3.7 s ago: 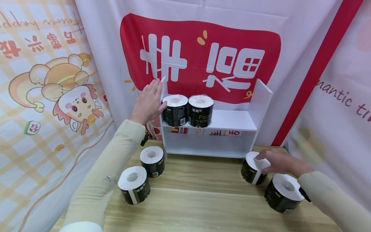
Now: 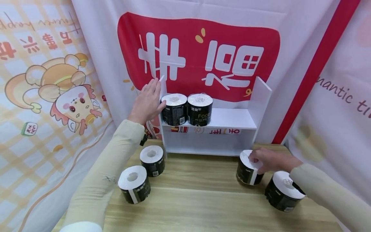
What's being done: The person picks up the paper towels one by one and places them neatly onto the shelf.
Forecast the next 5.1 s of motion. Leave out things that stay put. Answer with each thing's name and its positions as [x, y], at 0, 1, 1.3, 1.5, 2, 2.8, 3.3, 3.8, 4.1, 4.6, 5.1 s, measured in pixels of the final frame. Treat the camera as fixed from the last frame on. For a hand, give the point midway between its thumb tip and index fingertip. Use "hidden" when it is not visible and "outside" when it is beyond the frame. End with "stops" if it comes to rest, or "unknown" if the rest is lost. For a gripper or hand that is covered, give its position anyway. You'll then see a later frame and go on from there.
black-wrapped paper roll: [250, 168] [243, 155] [239, 145] [238, 137] [235, 119] [229, 105] [226, 107] [225, 109] stops
right hand: [251, 170] [243, 157] [240, 147] [240, 139] [235, 123] [228, 107] [225, 107] stops

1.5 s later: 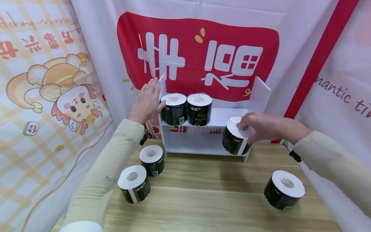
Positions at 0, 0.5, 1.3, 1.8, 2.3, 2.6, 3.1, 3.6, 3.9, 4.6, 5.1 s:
black-wrapped paper roll: [237, 136] [234, 119] [228, 105] [225, 107] [224, 108] stops
right hand: [239, 139] [234, 122] [227, 106] [224, 107] [223, 107] [222, 108] [222, 108] [221, 108] [221, 108] [224, 107] [230, 106]

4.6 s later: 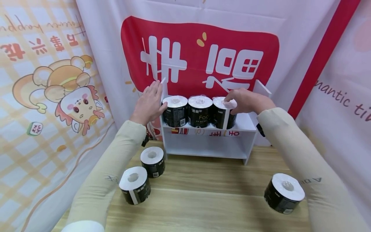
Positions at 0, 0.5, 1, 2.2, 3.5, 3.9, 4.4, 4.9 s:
right hand: [225, 109] [231, 109] [243, 113] [275, 152] [282, 189] [282, 191] [284, 197] [282, 197]

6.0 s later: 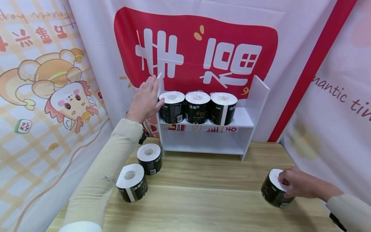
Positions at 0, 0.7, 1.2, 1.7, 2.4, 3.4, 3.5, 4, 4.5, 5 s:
black-wrapped paper roll: [278, 188] [277, 187] [276, 179] [269, 170] [247, 162] [211, 157] [207, 156] [193, 153] [185, 149] [179, 145]
right hand: [281, 191] [280, 188] [278, 181] [270, 172] [249, 164] [214, 157] [210, 156] [194, 156] [185, 152] [179, 147]

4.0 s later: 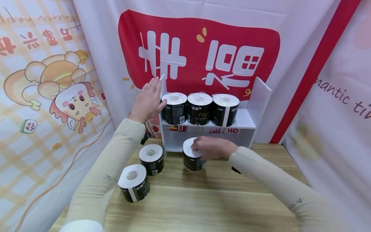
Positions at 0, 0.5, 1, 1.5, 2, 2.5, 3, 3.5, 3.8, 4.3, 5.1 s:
black-wrapped paper roll: [195, 154] [187, 150] [181, 146] [178, 142] [175, 141] stops
right hand: [196, 157] [187, 153] [181, 148] [177, 145] [174, 144] [173, 144] [171, 142] [171, 139] [170, 138] [171, 138] [175, 142]

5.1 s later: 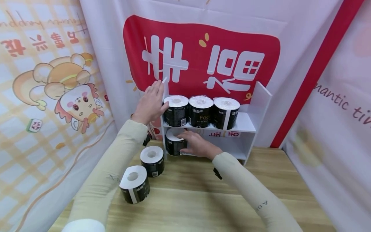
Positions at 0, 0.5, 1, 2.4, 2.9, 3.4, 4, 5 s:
right hand: [176, 144] [186, 140] [213, 127] [255, 99] [255, 99] unknown

